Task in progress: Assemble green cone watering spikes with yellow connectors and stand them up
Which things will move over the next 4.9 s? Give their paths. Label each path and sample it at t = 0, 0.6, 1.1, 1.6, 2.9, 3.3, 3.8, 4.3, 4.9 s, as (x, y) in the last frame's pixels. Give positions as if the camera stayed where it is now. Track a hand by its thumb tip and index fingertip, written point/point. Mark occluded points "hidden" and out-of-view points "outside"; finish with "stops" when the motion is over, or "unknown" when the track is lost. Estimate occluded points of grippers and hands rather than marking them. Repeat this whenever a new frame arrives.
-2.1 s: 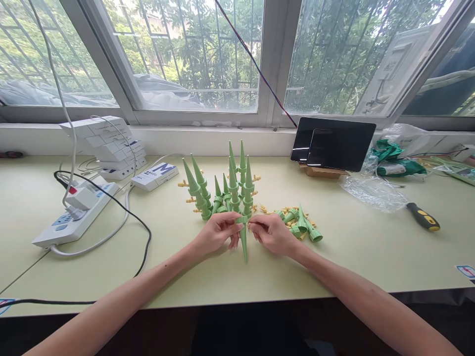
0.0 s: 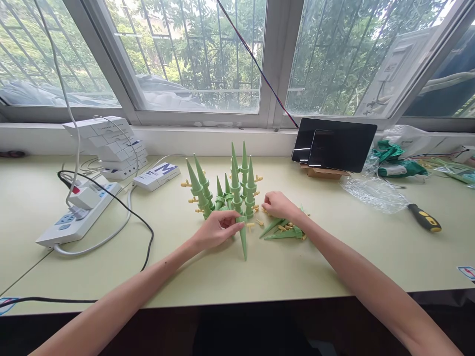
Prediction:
small yellow connector: (264, 210) (266, 204) (270, 199) (268, 201) (246, 223) (246, 222) (247, 222) (254, 217) (256, 215)
left hand: (245, 225)/(242, 227) (246, 226)/(241, 229) (245, 224)/(241, 227) (242, 224)/(239, 225) (242, 224)/(243, 230) (240, 224)/(244, 227) (241, 224)/(243, 229) (243, 222)/(237, 223) (240, 219)/(238, 218)
right hand: (266, 205)/(267, 208) (267, 200)/(267, 205) (273, 198)/(274, 206) (271, 201)/(270, 207) (250, 223)/(249, 226) (249, 224)/(247, 225) (251, 222)/(248, 225) (255, 218)/(252, 220) (259, 219)/(258, 221)

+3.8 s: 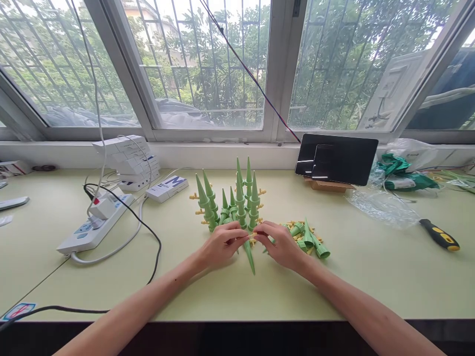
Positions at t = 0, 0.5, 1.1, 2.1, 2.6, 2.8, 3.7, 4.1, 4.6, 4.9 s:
small yellow connector: (252, 234) (259, 229) (261, 227) (255, 232) stops
left hand: (246, 237)/(249, 241) (248, 235)/(242, 236) (245, 231)/(243, 231) stops
right hand: (256, 235)/(253, 238) (260, 230)/(257, 232) (264, 231)/(263, 234) (258, 232)/(257, 235) (258, 234)/(256, 234) (258, 234)/(256, 235) (258, 233)/(261, 244) (258, 235)/(256, 237) (258, 234)/(258, 243) (258, 237)/(257, 238)

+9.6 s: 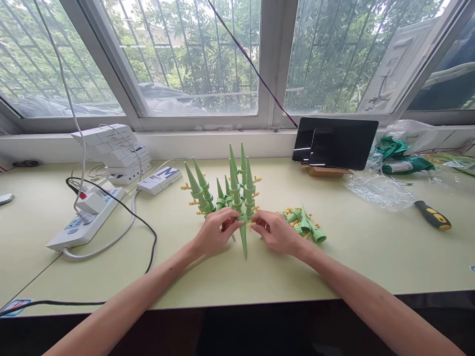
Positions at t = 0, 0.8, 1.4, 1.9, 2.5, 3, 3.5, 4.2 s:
left hand: (241, 221)/(240, 222) (240, 221)/(240, 219) (245, 228)/(244, 215) stops

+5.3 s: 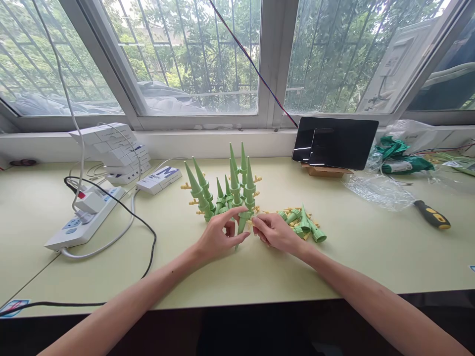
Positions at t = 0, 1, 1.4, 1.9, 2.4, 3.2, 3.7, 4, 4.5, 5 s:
green cone watering spike: (241, 226) (241, 239) (242, 241) (244, 240) (244, 242) (243, 243) (245, 237) (245, 232) (254, 233) (261, 222)
small yellow connector: (251, 224) (249, 226) hidden hidden hidden hidden (250, 226) (251, 222) (259, 209) (267, 196)
left hand: (247, 233)/(248, 211) (247, 224)/(250, 222) (249, 225)/(251, 227) (250, 225)/(251, 228) (249, 224)/(250, 226) (248, 223)/(252, 225) (248, 222)/(247, 233) (247, 219)/(241, 234) (244, 215)/(238, 227) (247, 226)/(236, 240)
right hand: (252, 217)/(259, 235) (248, 224)/(256, 241) (249, 227)/(266, 239) (250, 226)/(267, 237) (250, 225)/(267, 237) (250, 229)/(267, 237) (251, 223)/(261, 233) (256, 222)/(252, 223) (253, 240)/(247, 232) (261, 223)/(259, 225)

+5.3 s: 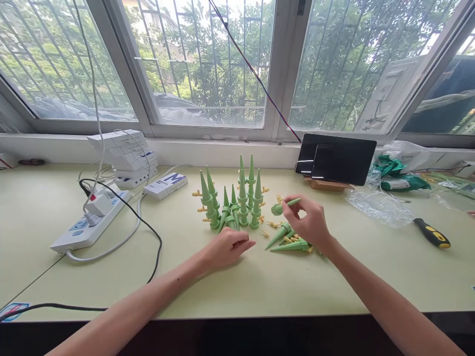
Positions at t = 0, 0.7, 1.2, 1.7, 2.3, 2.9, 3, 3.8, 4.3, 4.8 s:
green cone watering spike: (286, 206) (265, 204) stops
green cone watering spike: (278, 236) (278, 236) (278, 236) (278, 236) (278, 236) (272, 236) (270, 237) (252, 250) (248, 252) (246, 251)
left hand: (253, 242)/(237, 251) (253, 243)/(235, 250) (252, 243)/(235, 250) (251, 240)/(236, 249) (249, 238)/(233, 246) (249, 239)/(234, 248) (249, 239)/(235, 248) (253, 243)/(253, 233) (252, 241)/(251, 238) (252, 238)/(250, 238)
right hand: (284, 205)/(283, 207) (266, 201)/(266, 205) (269, 204)/(268, 201) (281, 215)/(284, 218) (280, 224)/(281, 224) (276, 222)/(274, 222) (273, 223)/(272, 222) (256, 237)/(251, 234) (261, 235)/(249, 236) (260, 235)/(248, 234)

